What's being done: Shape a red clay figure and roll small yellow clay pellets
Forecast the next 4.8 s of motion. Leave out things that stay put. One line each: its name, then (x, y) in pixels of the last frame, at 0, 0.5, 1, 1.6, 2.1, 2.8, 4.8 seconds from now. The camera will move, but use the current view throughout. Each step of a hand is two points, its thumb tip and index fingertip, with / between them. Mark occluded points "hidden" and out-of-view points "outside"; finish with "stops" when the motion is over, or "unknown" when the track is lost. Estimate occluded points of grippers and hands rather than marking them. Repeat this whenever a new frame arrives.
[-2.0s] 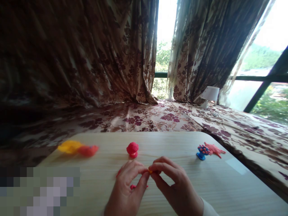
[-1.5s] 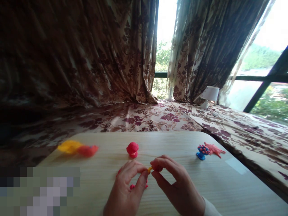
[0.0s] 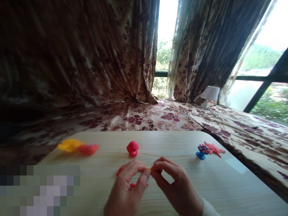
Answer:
yellow clay piece: (149, 169) (150, 169) (150, 169) (149, 169) (147, 168) (148, 167) (144, 168)
left hand: (148, 170)/(152, 177) (146, 172)/(149, 173) (147, 173)/(150, 174) (147, 170)/(150, 164) (146, 166)/(150, 170) (149, 166)/(152, 172) (137, 146)/(135, 139)
right hand: (153, 172)/(152, 178) (153, 173)/(149, 169) (153, 170)/(152, 177) (154, 170)/(152, 177) (154, 171)/(145, 168) (156, 173)/(145, 167) unknown

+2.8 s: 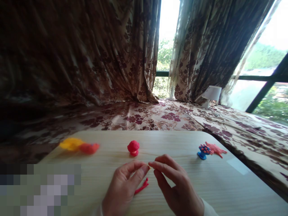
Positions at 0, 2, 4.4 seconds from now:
left hand: (150, 166)/(153, 171) (137, 145)/(135, 139) (136, 147)/(136, 139)

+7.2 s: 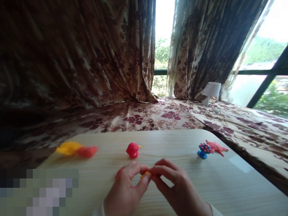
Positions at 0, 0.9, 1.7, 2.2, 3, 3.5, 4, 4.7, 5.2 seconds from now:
yellow clay piece: (146, 175) (147, 173) (151, 173) outside hidden hidden hidden hidden hidden
left hand: (152, 173)/(153, 172) (150, 174)/(152, 169) (151, 171)/(155, 180) outside outside (113, 212)/(135, 177) (113, 188)/(143, 162) unknown
right hand: (153, 175)/(147, 177) (154, 171)/(149, 172) (154, 178)/(149, 182) outside outside outside (118, 213)/(115, 178) outside/(104, 180) (109, 213)/(116, 165)

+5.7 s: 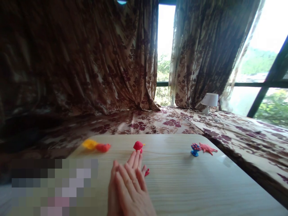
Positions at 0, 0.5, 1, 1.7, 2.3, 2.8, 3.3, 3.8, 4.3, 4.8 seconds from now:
yellow clay piece: hidden hidden (165, 161) (154, 158) (147, 165) (144, 165) (149, 158) (150, 160) (151, 161) (151, 163)
left hand: (125, 164)/(139, 149) (128, 161)/(146, 150) (163, 156)/(167, 148) (156, 156)/(154, 164) (153, 161)/(153, 170) (153, 159)/(153, 170) (150, 156)/(151, 161) (151, 158)/(152, 160) (154, 159)/(157, 167) (153, 161)/(154, 166)
right hand: (119, 187)/(122, 157) (132, 168)/(133, 148) (159, 132)/(158, 128) (155, 159)/(151, 161) (156, 165)/(153, 168) (155, 162)/(150, 166) (161, 157)/(157, 160) (161, 159)/(155, 157) (157, 164)/(152, 167) (161, 160)/(158, 163)

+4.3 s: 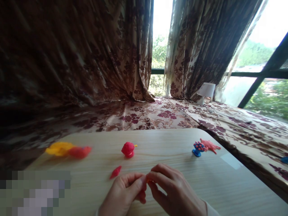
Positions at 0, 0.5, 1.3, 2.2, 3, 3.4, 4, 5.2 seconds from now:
yellow clay piece: (144, 177) (145, 181) (146, 175) (137, 179) (145, 173) (145, 174) hidden (146, 181)
left hand: (149, 176)/(153, 186) (147, 177)/(148, 185) (146, 174)/(150, 174) (146, 176)/(148, 179) (145, 173)/(149, 174) (145, 174)/(150, 178) (150, 179)/(150, 196) (149, 178)/(153, 183)
right hand: (152, 181)/(146, 186) (159, 173)/(154, 178) (155, 175)/(147, 172) (161, 166)/(157, 170) (158, 166)/(154, 170) (159, 166)/(151, 164) (153, 182)/(148, 188) (151, 181)/(145, 188)

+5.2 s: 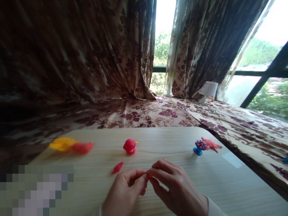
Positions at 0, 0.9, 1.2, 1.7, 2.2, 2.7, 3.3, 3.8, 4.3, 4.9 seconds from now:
yellow clay piece: (148, 176) (146, 171) (146, 170) (145, 169) (143, 168) (144, 171) (145, 171) (150, 174) hidden hidden
left hand: (151, 174)/(154, 179) (149, 172)/(152, 171) (150, 171)/(149, 189) (150, 175)/(148, 190) (144, 170)/(146, 168) (142, 171)/(146, 173) (144, 174)/(151, 165) (149, 172)/(151, 176) (153, 175)/(155, 173) (144, 179)/(153, 177)
right hand: (153, 177)/(147, 184) (154, 174)/(148, 173) (152, 175)/(146, 181) (155, 177)/(150, 184) (161, 170)/(156, 174) (162, 172)/(157, 175) (160, 170)/(158, 174) (159, 169)/(155, 173) (158, 166)/(154, 171) (160, 169)/(153, 169)

